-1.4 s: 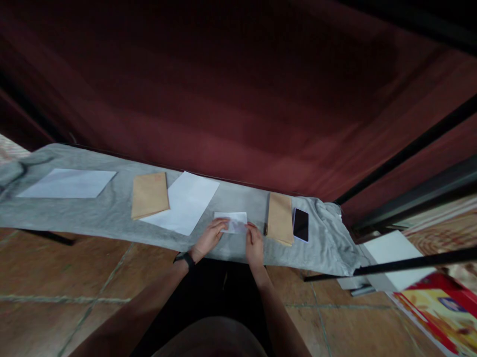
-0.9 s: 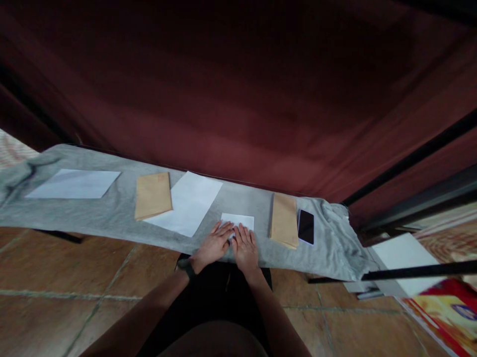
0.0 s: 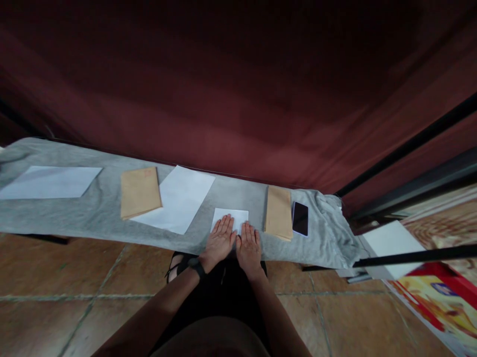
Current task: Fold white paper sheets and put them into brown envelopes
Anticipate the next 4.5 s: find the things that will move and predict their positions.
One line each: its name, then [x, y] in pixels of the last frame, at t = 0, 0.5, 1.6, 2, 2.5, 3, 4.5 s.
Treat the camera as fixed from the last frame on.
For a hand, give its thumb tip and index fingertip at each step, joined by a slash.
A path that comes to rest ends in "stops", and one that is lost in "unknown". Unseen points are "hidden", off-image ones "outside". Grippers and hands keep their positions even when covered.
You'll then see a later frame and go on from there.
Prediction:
left hand: [234, 234]/[234, 219] [229, 230]/[234, 215] [228, 232]/[226, 218] [232, 240]/[231, 224] [228, 244]/[227, 226] [226, 235]/[228, 224] [226, 238]/[231, 225]
right hand: [240, 238]/[243, 225] [231, 223]/[231, 214] [239, 227]/[245, 215] [241, 230]/[244, 217] [238, 242]/[244, 228] [231, 226]/[233, 216] [236, 226]/[241, 214]

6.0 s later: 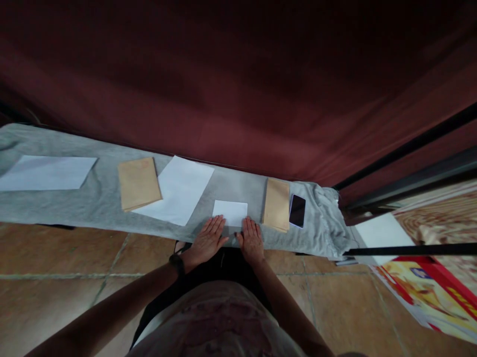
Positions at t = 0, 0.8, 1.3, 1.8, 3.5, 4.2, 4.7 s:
left hand: [227, 239]/[227, 222] [233, 220]/[232, 206] stops
right hand: [239, 235]/[244, 221] [252, 244]/[248, 228] [227, 218]/[229, 206] [235, 218]/[240, 205] [280, 226]/[282, 218] [280, 224]/[278, 215] [278, 230]/[275, 222]

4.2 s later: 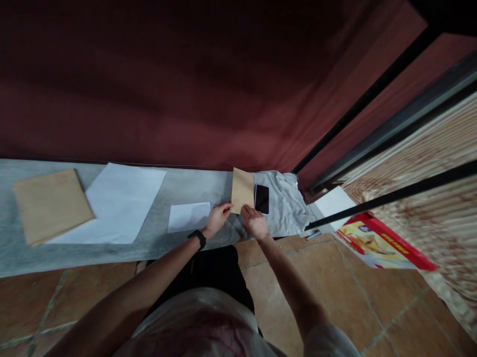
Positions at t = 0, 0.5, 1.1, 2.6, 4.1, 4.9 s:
left hand: [229, 211]/[234, 207] [230, 219]/[235, 214] [198, 228]/[200, 213] [196, 234]/[198, 218] [179, 244]/[174, 227] [185, 229]/[185, 215]
right hand: [244, 217]/[242, 209] [243, 223]/[240, 216] [203, 235]/[203, 220] [196, 224]/[195, 212] [202, 239]/[206, 224] [188, 226]/[189, 215]

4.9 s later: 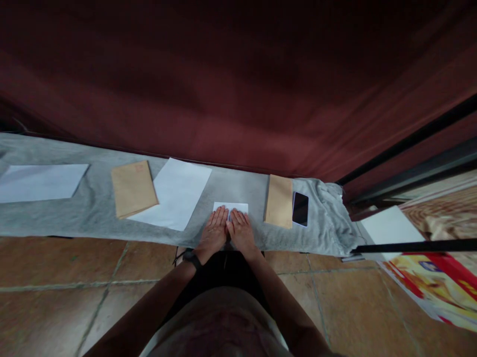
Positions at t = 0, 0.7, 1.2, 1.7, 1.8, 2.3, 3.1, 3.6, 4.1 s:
left hand: [226, 226]/[227, 212] [234, 219]/[235, 206] [232, 220]/[229, 205] [226, 220]/[225, 205] [223, 220]/[225, 205] [227, 221]/[225, 205] [224, 221]/[217, 206] [219, 221]/[219, 209] [219, 231]/[228, 223]
right hand: [229, 224]/[230, 213] [239, 220]/[241, 207] [238, 219]/[241, 207] [231, 219]/[233, 207] [227, 221]/[228, 209] [230, 222]/[233, 209] [241, 223]/[246, 210] [242, 223]/[247, 211] [244, 225]/[246, 214]

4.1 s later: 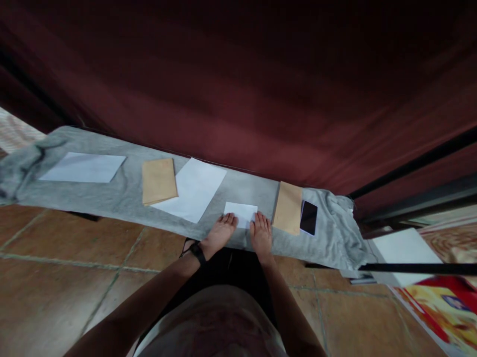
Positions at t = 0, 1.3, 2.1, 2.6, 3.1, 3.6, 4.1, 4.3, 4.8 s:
left hand: [229, 227]/[238, 222] [225, 213]/[221, 209] [230, 224]/[235, 212] [246, 239]/[249, 224] [241, 240]/[246, 226] [241, 242]/[243, 224] [230, 237]/[228, 219] [229, 235]/[228, 218] [240, 227]/[246, 214]
right hand: [253, 225]/[255, 215] [253, 217]/[250, 216] [255, 215]/[254, 209] [257, 215]/[256, 210] [242, 230]/[240, 220] [245, 235]/[249, 222] [248, 237]/[253, 223] [250, 235]/[254, 224] [241, 219]/[241, 210]

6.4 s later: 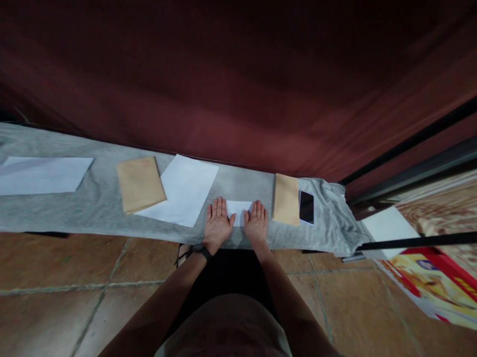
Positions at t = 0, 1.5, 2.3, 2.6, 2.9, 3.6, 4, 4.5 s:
left hand: [233, 216]/[225, 200] [235, 225]/[232, 209] [231, 223]/[230, 207] [227, 221]/[223, 207] [243, 224]/[241, 209] [241, 219]/[237, 203] [236, 217]/[230, 203] [230, 219]/[230, 205]
right hand: [247, 213]/[255, 203] [251, 215]/[256, 203] [245, 231]/[249, 217] [250, 232]/[254, 219] [251, 232]/[254, 219] [250, 231]/[254, 218] [253, 227]/[255, 216] [232, 218]/[232, 208]

